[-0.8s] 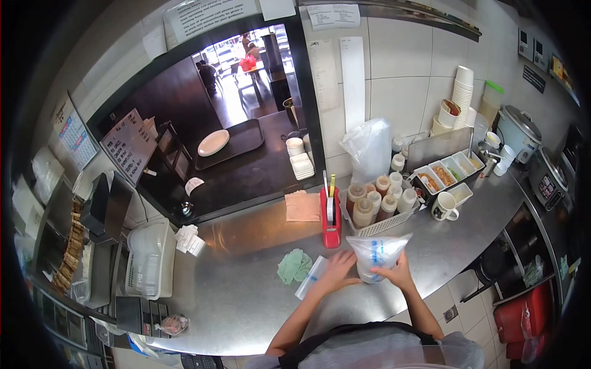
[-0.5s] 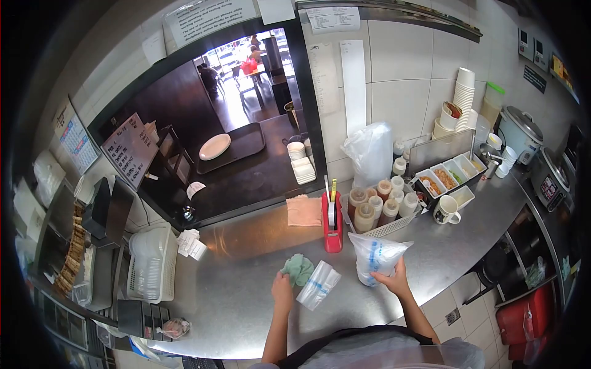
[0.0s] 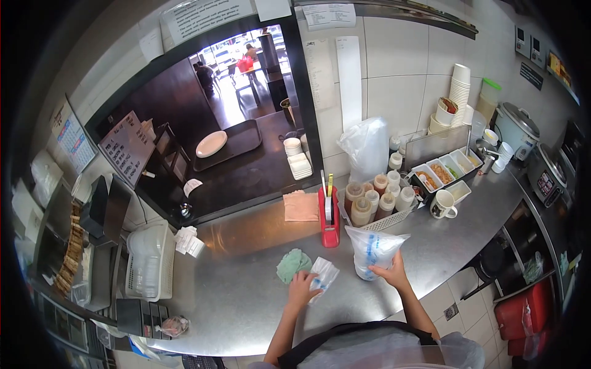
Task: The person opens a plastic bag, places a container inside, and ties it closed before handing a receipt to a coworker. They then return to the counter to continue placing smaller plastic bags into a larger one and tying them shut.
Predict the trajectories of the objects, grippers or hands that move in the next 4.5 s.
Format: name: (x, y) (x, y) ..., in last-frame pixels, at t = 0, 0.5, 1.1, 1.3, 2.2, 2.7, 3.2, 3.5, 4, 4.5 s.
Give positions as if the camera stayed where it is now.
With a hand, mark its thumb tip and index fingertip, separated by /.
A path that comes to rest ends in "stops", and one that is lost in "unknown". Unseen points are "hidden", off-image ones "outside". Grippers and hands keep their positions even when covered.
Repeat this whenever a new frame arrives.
clear plastic bag with blue print: (322, 277) (316, 271) (309, 263) (281, 264) (348, 288) (343, 295) (330, 273) (331, 282) (335, 287) (364, 290)
folded clear plastic bags with blue print: hidden hidden (338, 282) (335, 284) (340, 312) stops
left hand: (317, 285)/(314, 277) (313, 275)/(310, 273) (297, 277)/(305, 275) (271, 275)/(275, 270) (340, 298)/(336, 281) (317, 287)/(331, 288) (333, 287)/(332, 279) (330, 286)/(329, 283) (334, 294)/(333, 299) (288, 278)/(288, 278)
right hand: (370, 269)/(384, 243) (379, 292)/(385, 273) (352, 280)/(348, 285) (347, 286)/(348, 283) (355, 273)/(348, 276) (355, 289)/(354, 264) (349, 288)/(348, 263) (344, 293)/(344, 278) (344, 299)/(343, 291) (439, 246)/(436, 234)

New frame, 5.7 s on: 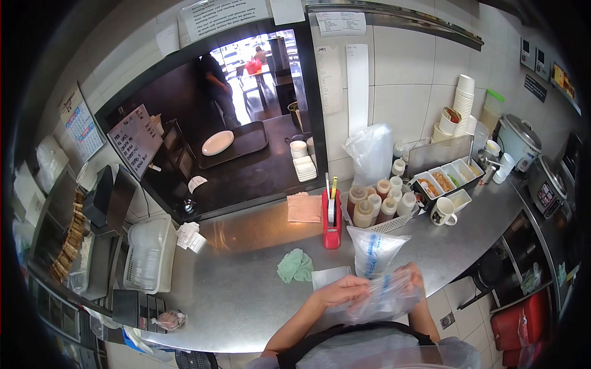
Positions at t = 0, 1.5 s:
clear plastic bag with blue print: (388, 295) (389, 248)
left hand: (361, 287)/(367, 294) (361, 248)/(362, 242)
right hand: (406, 284)/(400, 288) (394, 251)/(393, 246)

